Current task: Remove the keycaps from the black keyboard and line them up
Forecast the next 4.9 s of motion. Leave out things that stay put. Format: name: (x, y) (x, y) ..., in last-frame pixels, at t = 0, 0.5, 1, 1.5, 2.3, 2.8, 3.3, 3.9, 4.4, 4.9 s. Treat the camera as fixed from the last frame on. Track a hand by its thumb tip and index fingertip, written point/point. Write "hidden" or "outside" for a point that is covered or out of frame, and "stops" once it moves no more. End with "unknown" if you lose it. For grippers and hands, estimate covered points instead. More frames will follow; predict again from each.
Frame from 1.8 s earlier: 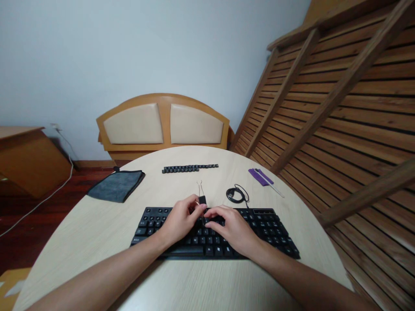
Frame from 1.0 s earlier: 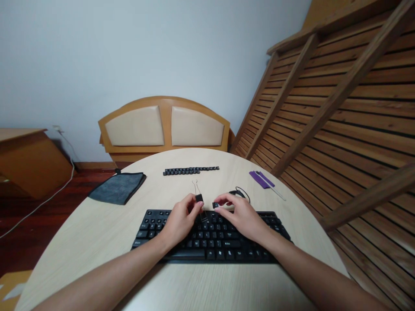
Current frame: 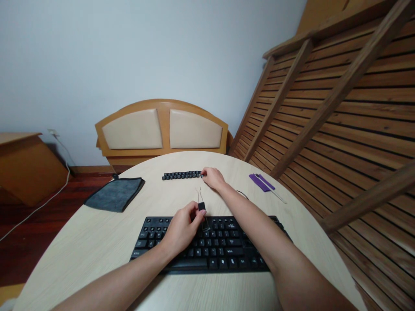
wire keycap puller with black grip: (202, 206) (202, 206) (202, 206) (203, 207) (206, 208) (203, 207) (210, 219) (204, 211) (203, 208) (206, 211)
left hand: (205, 210)/(202, 218) (205, 210)/(202, 218) (205, 210)/(202, 218) (206, 211)/(202, 220) (209, 212)/(205, 221) (207, 210)/(204, 218) (212, 223)/(207, 229) (208, 216)/(204, 223) (208, 212)/(204, 220) (211, 217)/(206, 223)
right hand: (205, 177)/(202, 174) (204, 176)/(202, 174) (204, 176)/(201, 173) (209, 203)/(208, 197) (212, 252)/(208, 221) (212, 251)/(208, 224) (211, 249)/(211, 226) (209, 236)/(209, 227) (211, 228)/(209, 225) (211, 230)/(208, 224)

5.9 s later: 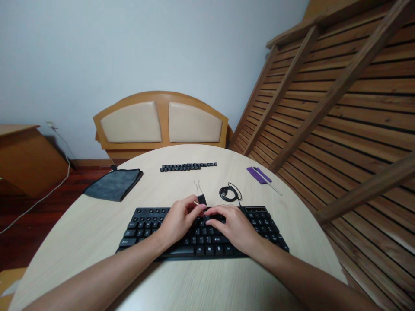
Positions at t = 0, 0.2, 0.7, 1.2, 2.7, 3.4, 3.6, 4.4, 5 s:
black keyboard: (202, 233) (202, 233) (202, 233) (202, 233) (202, 233) (196, 234) (192, 235) stops
black keycap: (206, 217) (207, 217) (213, 192) (208, 165) (203, 168) stops
right hand: (206, 221)/(203, 215) (207, 221)/(205, 216) (214, 195)/(212, 191) (209, 168)/(206, 167) (208, 174)/(205, 169) (211, 226)/(209, 214) (205, 228)/(202, 215) (206, 226)/(203, 216) (206, 222)/(202, 216)

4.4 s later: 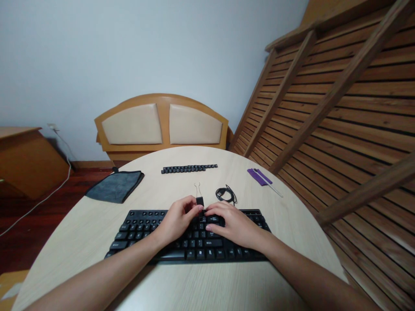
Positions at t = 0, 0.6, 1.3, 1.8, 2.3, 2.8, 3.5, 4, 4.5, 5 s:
wire keycap puller with black grip: (200, 201) (198, 200) (197, 199) (205, 209) (196, 199) stops
black keycap: hidden hidden hidden hidden hidden (205, 216) (204, 217) (211, 203) (212, 168) (208, 169)
left hand: (203, 205)/(198, 213) (203, 205)/(202, 209) (202, 202)/(203, 201) (207, 213)/(208, 215) (202, 201)/(197, 206) (204, 203)/(201, 206) (203, 203)/(199, 207) (200, 199)/(198, 206) stops
right hand: (207, 228)/(205, 217) (207, 223)/(204, 217) (210, 220)/(205, 217) (211, 219)/(206, 216) (205, 221)/(204, 218) (208, 219)/(205, 214) (206, 220)/(201, 215) (212, 206)/(209, 202) (213, 169)/(211, 168) (209, 171)/(208, 169)

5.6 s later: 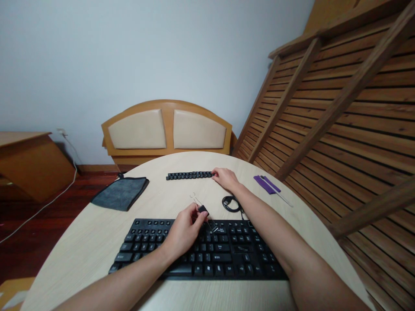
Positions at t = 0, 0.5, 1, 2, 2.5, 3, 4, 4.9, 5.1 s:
wire keycap puller with black grip: (203, 210) (203, 210) (208, 213) (209, 216) (205, 213) (198, 206) (208, 214) stops
wide black keycap: hidden hidden hidden (217, 227) (215, 225) (221, 221) (220, 176) stops
left hand: (207, 211)/(206, 218) (208, 211)/(207, 218) (210, 216)/(208, 223) (214, 219)/(210, 225) (212, 215)/(204, 220) (204, 205)/(201, 208) (212, 216)/(211, 223) stops
right hand: (214, 178)/(212, 174) (219, 193)/(219, 194) (223, 242)/(219, 228) (218, 236)/(216, 232) (218, 235)/(217, 232) (222, 221)/(219, 220) (221, 177)/(219, 176) (218, 175)/(217, 175) (218, 175)/(216, 175)

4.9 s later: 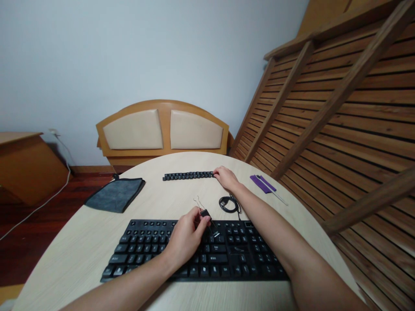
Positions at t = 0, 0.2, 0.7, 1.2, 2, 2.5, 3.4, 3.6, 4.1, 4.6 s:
black keyboard: (195, 250) (195, 250) (195, 250) (195, 250) (171, 253) stops
wire keycap puller with black grip: (205, 214) (205, 214) (205, 214) (206, 214) (198, 209) (206, 224) (201, 213) (204, 218) (202, 215) (202, 215)
left hand: (209, 216)/(209, 223) (209, 215)/(209, 222) (210, 216)/(208, 224) (210, 216)/(207, 223) (202, 212)/(200, 220) (207, 228)/(203, 232) (206, 217)/(203, 221) (208, 221)/(206, 224) stops
right hand: (215, 174)/(214, 175) (214, 175)/(213, 175) (222, 172)/(221, 174) (239, 243)/(229, 225) (214, 244)/(207, 229) (211, 241)/(207, 229) (210, 235)/(209, 230) (212, 237)/(209, 230) (210, 240)/(207, 223) (209, 241)/(205, 234)

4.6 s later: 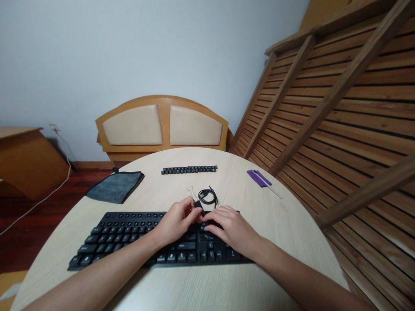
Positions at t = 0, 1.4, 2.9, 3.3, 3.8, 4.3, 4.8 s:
wire keycap puller with black grip: (198, 205) (195, 202) (201, 205) (208, 213) (198, 201) (200, 202) (201, 203)
black keycap: (204, 222) (218, 170) stops
left hand: (202, 208)/(200, 215) (200, 204)/(198, 211) (203, 207)/(201, 214) (209, 216)/(208, 222) (205, 203)/(200, 211) (205, 205)/(204, 213) (205, 205)/(203, 214)
right hand: (204, 229)/(201, 223) (219, 172)/(219, 169) (213, 232)/(208, 219) (211, 233)/(208, 222) (208, 224)/(206, 220) (211, 221)/(207, 215) (209, 224)/(205, 219)

